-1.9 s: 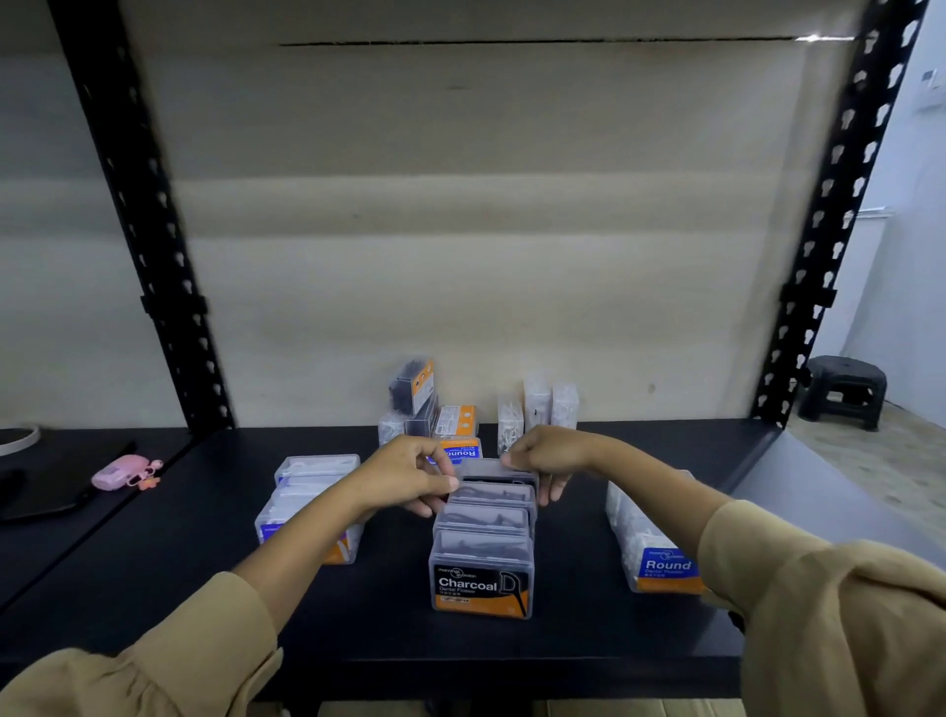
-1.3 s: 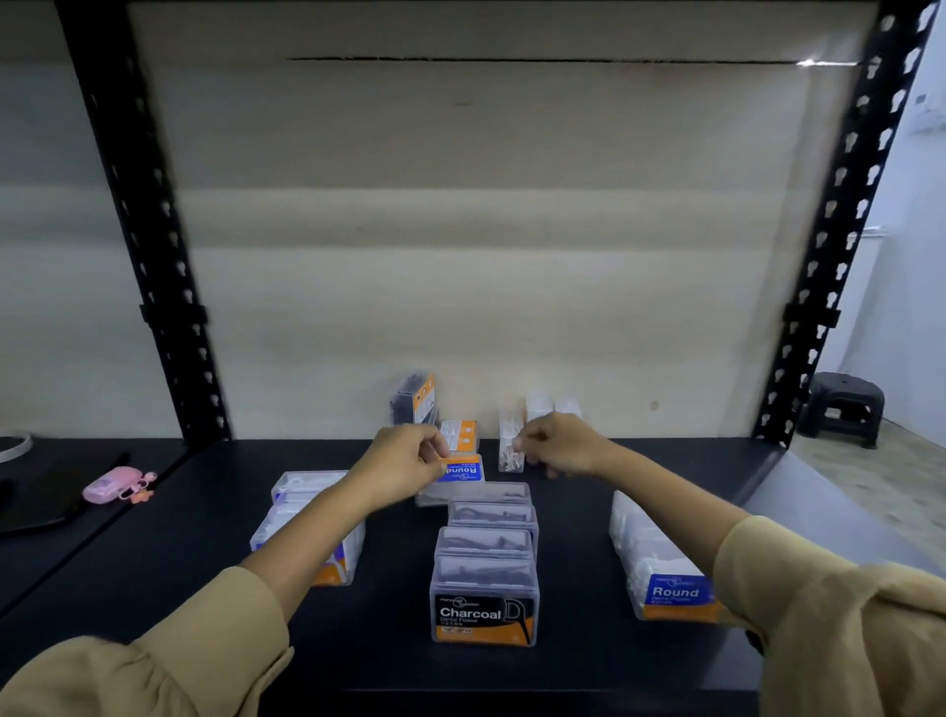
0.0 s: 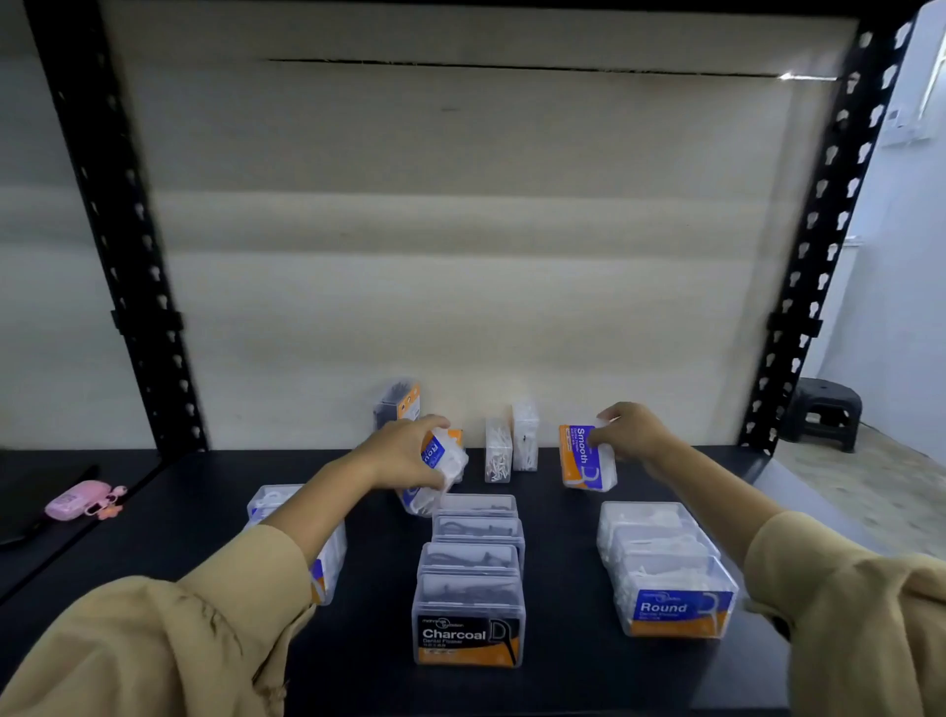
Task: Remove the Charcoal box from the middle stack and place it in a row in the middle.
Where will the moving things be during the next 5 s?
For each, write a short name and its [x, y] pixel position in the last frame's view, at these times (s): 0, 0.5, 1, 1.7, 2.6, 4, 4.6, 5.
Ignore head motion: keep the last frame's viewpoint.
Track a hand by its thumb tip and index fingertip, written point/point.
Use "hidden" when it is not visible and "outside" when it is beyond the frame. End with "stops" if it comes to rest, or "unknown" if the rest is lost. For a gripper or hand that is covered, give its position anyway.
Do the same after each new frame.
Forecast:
Round floss pick box: [435, 467] [450, 476] [438, 488] [497, 462] [558, 483] [618, 497] [623, 498] [629, 496]
Smooth floss pick box: [587, 458] [566, 482] [568, 491] [526, 495] [486, 484] [346, 485] [319, 485] [317, 480]
left hand: [443, 480]/[449, 420] [453, 453]/[430, 454] [439, 467]/[418, 479] [488, 437]/[469, 447] [474, 474]/[482, 469] [320, 473]/[352, 461] [330, 455]/[336, 470] [333, 461]/[340, 475]
right hand: [584, 438]/[598, 424] [554, 469]/[547, 440] [578, 494]/[569, 464] [538, 448]/[536, 453] [578, 461]/[561, 455] [623, 495]/[596, 476] [615, 478]/[604, 495] [620, 486]/[607, 502]

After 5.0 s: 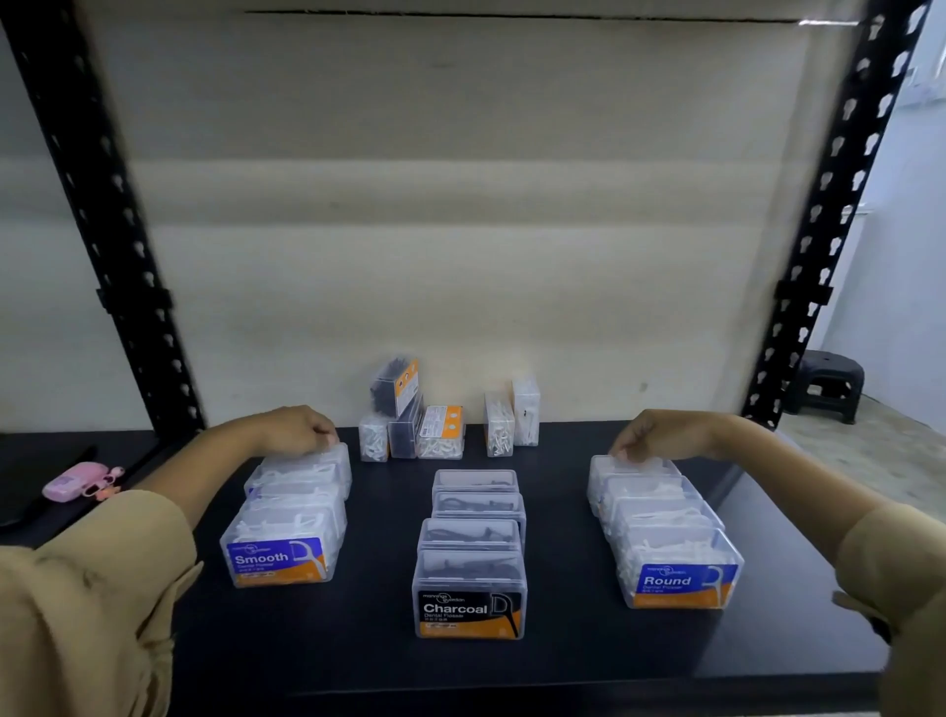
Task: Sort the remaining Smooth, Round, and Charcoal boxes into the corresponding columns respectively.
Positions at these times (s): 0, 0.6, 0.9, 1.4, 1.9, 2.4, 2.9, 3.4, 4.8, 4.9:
Charcoal floss pick box: [395, 386] [400, 376] [398, 385] [430, 418] [427, 423] [449, 441] [444, 461] [444, 466] [473, 460] [473, 460]
Smooth floss pick box: [526, 411] [525, 416] [537, 414] [549, 415] [545, 402] [560, 420] [553, 432] [594, 402] [508, 426] [495, 422]
left hand: [331, 439]/[339, 452] [409, 382]/[383, 370] [380, 389]/[385, 366] [421, 402]/[426, 398] [416, 413]/[421, 383] [434, 445]/[437, 397] [462, 444]/[463, 416] [463, 449]/[452, 447] [490, 411]/[499, 366] [477, 407]/[485, 364]
right hand: [622, 459]/[609, 475] [506, 387]/[540, 379] [535, 390]/[556, 404] [574, 402]/[563, 395] [569, 378]/[567, 387] [573, 389]/[560, 394] [558, 410]/[566, 414] [594, 357]/[601, 385] [497, 413]/[506, 358] [510, 405]/[516, 371]

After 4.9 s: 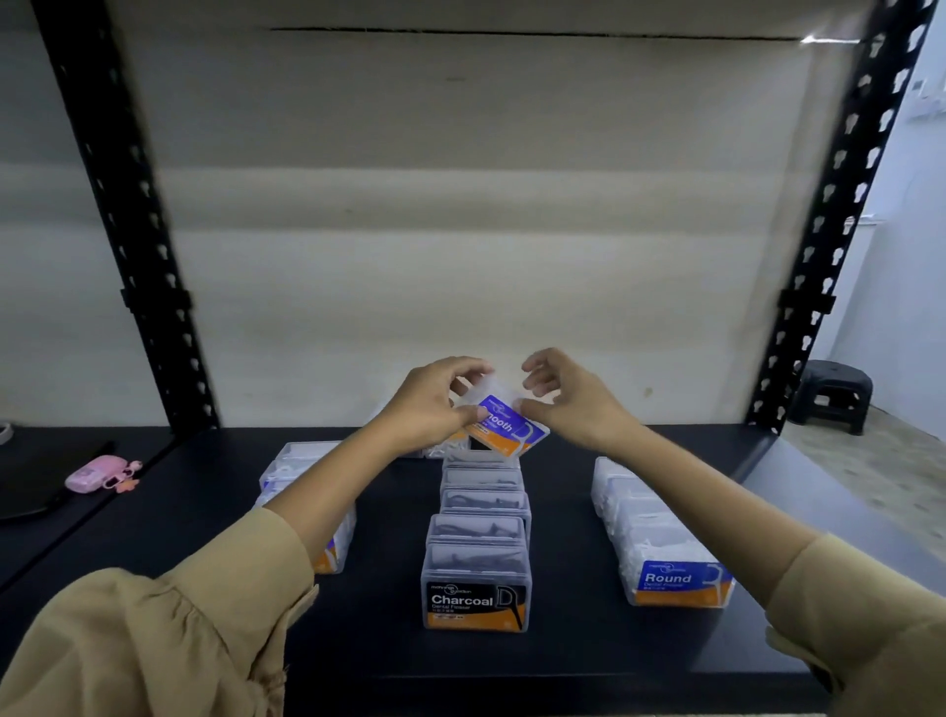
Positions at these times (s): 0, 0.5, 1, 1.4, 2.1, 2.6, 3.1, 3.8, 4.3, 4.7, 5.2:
Smooth floss pick box: [503, 420] [390, 385] [304, 410] [316, 432] [330, 431] stops
Smooth floss pick box: [378, 424] [378, 424] [378, 424] [378, 424] [378, 424] [378, 422] [377, 412] [434, 382] [471, 400] [483, 406] [472, 394]
Round floss pick box: [504, 425] [504, 425] [504, 425] [504, 425] [504, 425] [502, 425] [510, 423] [549, 410] [542, 429] stops
left hand: [484, 408]/[493, 366] [369, 381]/[361, 352] [286, 418]/[282, 390] [292, 448]/[302, 422] [305, 393]/[325, 381] [396, 422]/[386, 394] [388, 405]/[377, 374] [426, 356]/[422, 342] [462, 383]/[460, 392] [470, 412]/[463, 405] [458, 387]/[449, 405]
right hand: [517, 406]/[523, 374] [485, 540]/[476, 474] [480, 548]/[465, 473] [477, 541]/[463, 471] [457, 504]/[464, 465] [494, 420]/[514, 391] [508, 416]/[527, 401] [548, 384]/[566, 369] [548, 408]/[559, 391] [550, 412]/[560, 398] [562, 417]/[571, 409]

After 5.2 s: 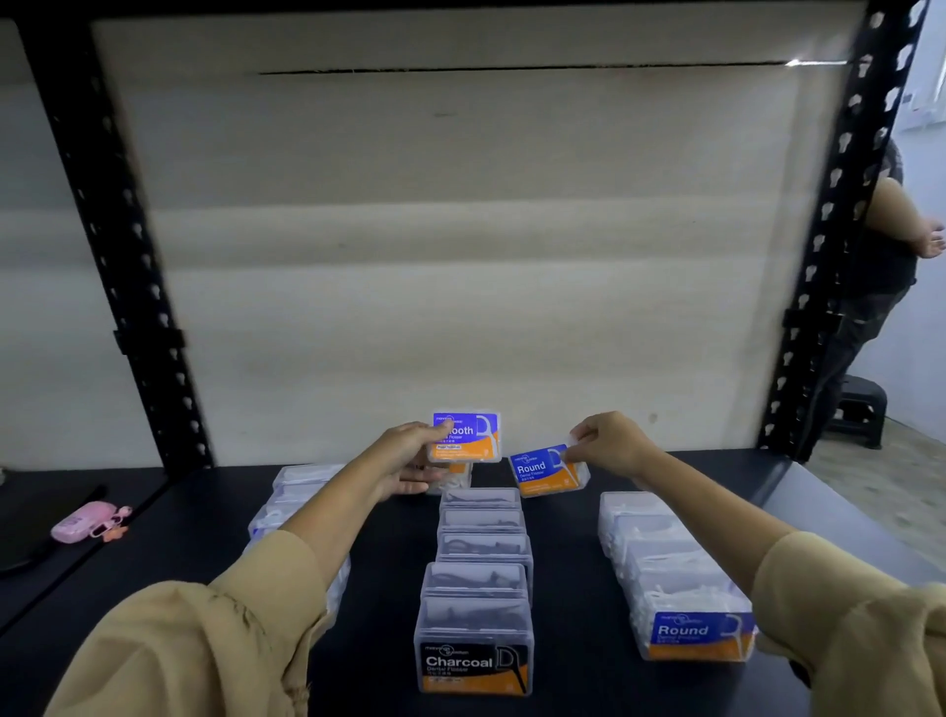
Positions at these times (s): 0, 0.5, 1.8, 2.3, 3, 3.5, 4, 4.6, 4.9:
Smooth floss pick box: [464, 436] [473, 415] [333, 405] [223, 461] [298, 458] [316, 462] stops
Round floss pick box: [548, 469] [551, 465] [600, 438] [644, 452] [647, 477] [632, 483] stops
Charcoal floss pick box: [406, 464] [406, 464] [406, 464] [406, 464] [406, 464] [406, 464] [404, 459] [406, 453] [435, 466]
Round floss pick box: [451, 476] [451, 476] [451, 476] [451, 476] [451, 476] [451, 476] [451, 476] [472, 464] [527, 478]
left hand: [455, 422]/[446, 441] [458, 415]/[448, 420] [313, 416]/[308, 385] [196, 478]/[198, 440] [270, 478]/[285, 444] [275, 486]/[304, 460] [414, 436]/[399, 421] [418, 452]/[405, 440] [431, 458]/[436, 445]
right hand: [564, 449]/[574, 440] [572, 447]/[572, 430] [621, 426]/[623, 410] [669, 441]/[667, 423] [691, 487]/[674, 463] [683, 482]/[647, 478] [468, 477]/[465, 437] [454, 457]/[483, 453] [482, 451]/[521, 459]

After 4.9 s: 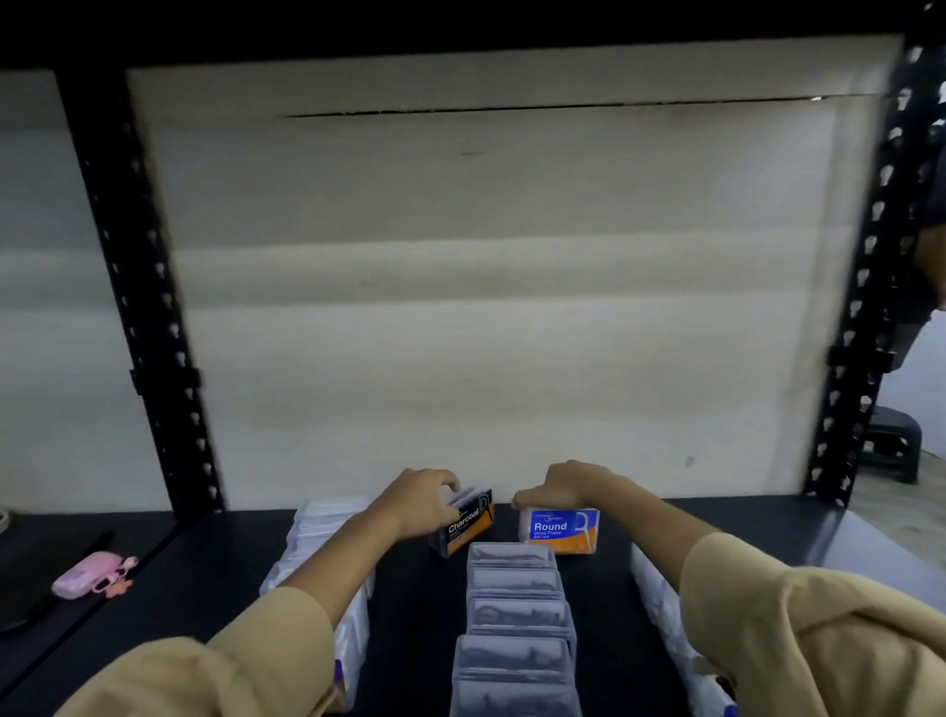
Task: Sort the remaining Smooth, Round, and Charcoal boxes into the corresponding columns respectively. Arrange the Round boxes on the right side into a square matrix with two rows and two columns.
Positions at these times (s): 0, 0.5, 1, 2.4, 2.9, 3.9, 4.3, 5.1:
Round floss pick box: [687, 565] [687, 565] [687, 565] [687, 565] [687, 565] [697, 585] [701, 582] [829, 606]
Charcoal floss pick box: [464, 522] [466, 523] [486, 530] [521, 539] [548, 555] stops
Round floss pick box: [559, 529] [560, 528] [581, 522] [664, 519] stops
pair of Round floss pick boxes: [712, 695] [712, 695] [712, 695] [712, 695] [712, 695] outside outside [738, 675]
Round floss pick box: [710, 597] [710, 597] [710, 597] [710, 597] [710, 597] [720, 623] [725, 622] [862, 666]
left hand: [455, 507]/[460, 492] [448, 512]/[464, 489] [459, 527]/[486, 508] [496, 517]/[523, 528] [573, 534]/[590, 515] outside/[768, 645] outside/[738, 635] [762, 704]/[739, 595]
right hand: [509, 499]/[550, 507] [584, 529]/[576, 498] [599, 509]/[594, 487] [713, 516]/[677, 512] [726, 537]/[705, 512] [750, 597]/[708, 551] [738, 611]/[687, 560] [899, 689]/[816, 589]

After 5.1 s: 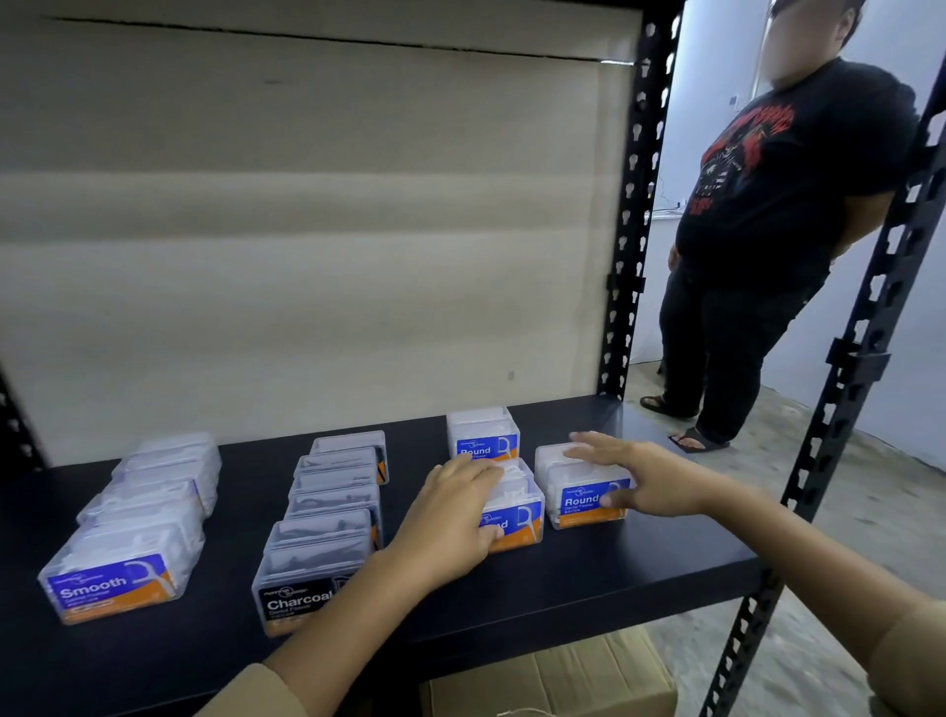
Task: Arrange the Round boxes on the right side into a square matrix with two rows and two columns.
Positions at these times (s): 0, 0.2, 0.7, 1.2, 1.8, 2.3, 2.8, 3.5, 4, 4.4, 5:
Round floss pick box: [575, 458] [575, 454] [578, 455] [607, 466] stops
Round floss pick box: [485, 442] [485, 442] [485, 442] [485, 442] [485, 442] [487, 446] [515, 451] [555, 452] [546, 453] [507, 457] [524, 461]
Round floss pick box: [479, 418] [479, 418] [479, 418] [479, 418] [479, 418] [480, 418] [514, 425] [559, 432] [571, 436] [587, 446] [592, 449]
pair of Round floss pick boxes: [508, 514] [499, 513] [505, 510] [538, 519] stops
Round floss pick box: [590, 494] [590, 491] [594, 492] [624, 509] stops
left hand: [507, 522]/[504, 456] [496, 543]/[468, 451] [500, 546]/[480, 467] [534, 553]/[514, 476] [551, 529]/[514, 462] [471, 464]/[448, 413] [494, 467]/[492, 424] [530, 463]/[527, 440] [523, 464]/[519, 442] [483, 471]/[480, 449] [488, 489]/[512, 464]
right hand: [600, 499]/[562, 446] [607, 516]/[589, 427] [621, 523]/[591, 461] [654, 537]/[621, 471] [654, 515]/[626, 456] [617, 428]/[611, 417] [614, 441]/[603, 423] [597, 452]/[581, 430] [605, 446]/[588, 428] [623, 448]/[600, 431] [633, 439]/[606, 436]

